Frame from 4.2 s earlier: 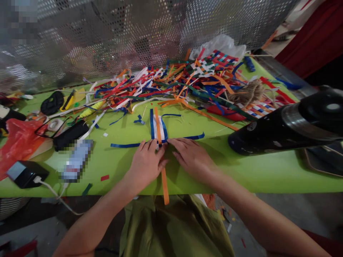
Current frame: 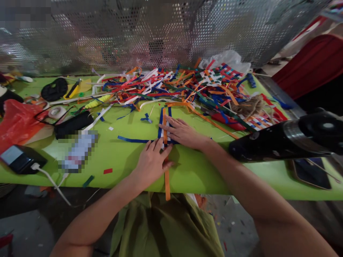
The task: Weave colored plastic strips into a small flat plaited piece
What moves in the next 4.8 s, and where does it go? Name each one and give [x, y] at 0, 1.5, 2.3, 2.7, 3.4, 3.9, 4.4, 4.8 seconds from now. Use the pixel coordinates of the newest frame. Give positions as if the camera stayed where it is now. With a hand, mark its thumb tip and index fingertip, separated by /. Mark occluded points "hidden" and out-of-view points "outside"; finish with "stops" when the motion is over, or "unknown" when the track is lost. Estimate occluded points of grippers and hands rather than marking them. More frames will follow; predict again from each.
blue plastic strip: [161, 142] [161, 142] [161, 142] [161, 142] [172, 142] stops
left hand: [171, 160]/[170, 145] [165, 154]/[170, 142] [165, 154]/[172, 143] [166, 154]/[172, 144] [166, 155]/[171, 144] stops
right hand: [167, 133]/[157, 124] [167, 133]/[157, 124] [190, 134]/[194, 136] [189, 136]/[190, 145] [178, 143]/[178, 142] [173, 139]/[175, 139] [172, 139]/[175, 138] [173, 139]/[177, 138]

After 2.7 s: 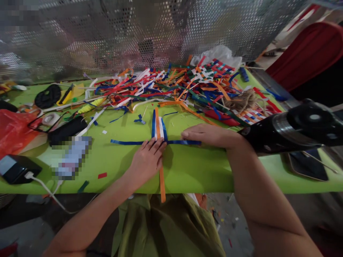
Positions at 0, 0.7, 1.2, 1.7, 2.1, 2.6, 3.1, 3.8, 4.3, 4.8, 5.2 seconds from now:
black flask with steel band: [281, 130] [281, 130] [281, 130] [281, 130] [281, 130] [281, 130] [281, 130] [281, 130] [281, 130] [269, 132] [195, 109]
right hand: [180, 134]/[184, 144] [171, 143]/[171, 141] [167, 138]/[169, 139] [167, 138]/[169, 137] [168, 138]/[172, 137] [164, 124]/[168, 125] [166, 123]/[165, 119] [168, 122]/[169, 116] [262, 176]/[267, 180] [243, 146]/[260, 127] [180, 133]/[190, 112]

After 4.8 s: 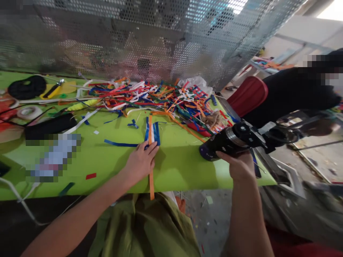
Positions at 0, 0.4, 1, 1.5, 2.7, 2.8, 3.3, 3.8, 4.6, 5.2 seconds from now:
black flask with steel band: [228, 141] [184, 119] [163, 116] stops
blue plastic strip: [147, 145] [147, 145] [147, 145] [147, 145] [140, 144] [139, 144] [134, 144] stops
left hand: [153, 157]/[158, 147] [154, 156]/[158, 146] [154, 156]/[158, 146] [153, 156]/[157, 146] [139, 144]/[140, 142] [137, 144]/[137, 141] [122, 145]/[119, 144] [136, 125]/[140, 125] [122, 147]/[126, 136] [135, 143]/[141, 143]
right hand: [213, 150]/[223, 138] [172, 136]/[179, 122] [156, 130]/[161, 114] [162, 147]/[154, 143] [150, 157]/[144, 148] stops

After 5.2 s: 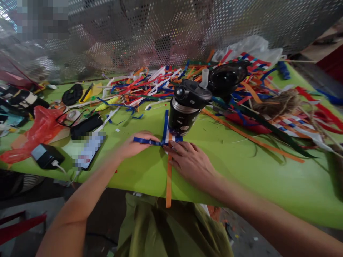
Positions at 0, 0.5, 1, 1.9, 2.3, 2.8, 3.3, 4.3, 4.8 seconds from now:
blue plastic strip: [154, 142] [154, 140] [159, 134] [164, 133] stops
left hand: [153, 143]/[159, 142] [159, 141]/[160, 143] [163, 140]/[161, 141] [163, 140]/[158, 139] [162, 140]/[158, 139] [163, 140]/[158, 135] [159, 140]/[156, 137] [153, 150]/[162, 144] [162, 156]/[164, 144]
right hand: [170, 157]/[164, 148] [170, 158]/[164, 147] [170, 158]/[165, 148] [169, 158]/[165, 148] [169, 159]/[164, 148] [168, 159]/[164, 148] [167, 158]/[164, 148] [168, 158]/[163, 147] [179, 152]/[167, 144]

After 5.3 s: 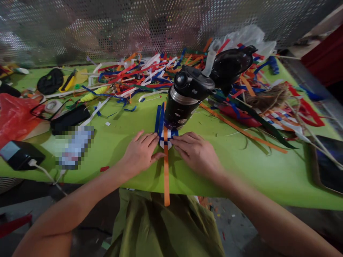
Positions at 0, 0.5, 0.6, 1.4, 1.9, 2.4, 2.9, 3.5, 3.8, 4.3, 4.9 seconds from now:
left hand: [163, 151]/[160, 139] [162, 152]/[161, 139] [164, 152]/[162, 139] [164, 154]/[161, 138] [164, 154]/[161, 139] [156, 145]/[162, 138] [152, 143]/[161, 137] [162, 149]/[161, 137] stops

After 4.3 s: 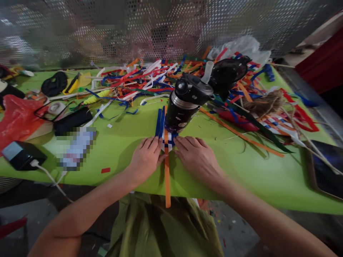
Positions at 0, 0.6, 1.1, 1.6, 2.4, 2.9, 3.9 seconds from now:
long orange plastic strip: [241, 134] [241, 134] [241, 134] [241, 134] [241, 134] [260, 140] [246, 149]
right hand: [177, 149]/[172, 141] [175, 151]/[169, 142] [169, 158]/[169, 144] [168, 156]/[169, 145] [257, 148]/[255, 136] [279, 158]/[278, 160] [250, 156]/[242, 149]

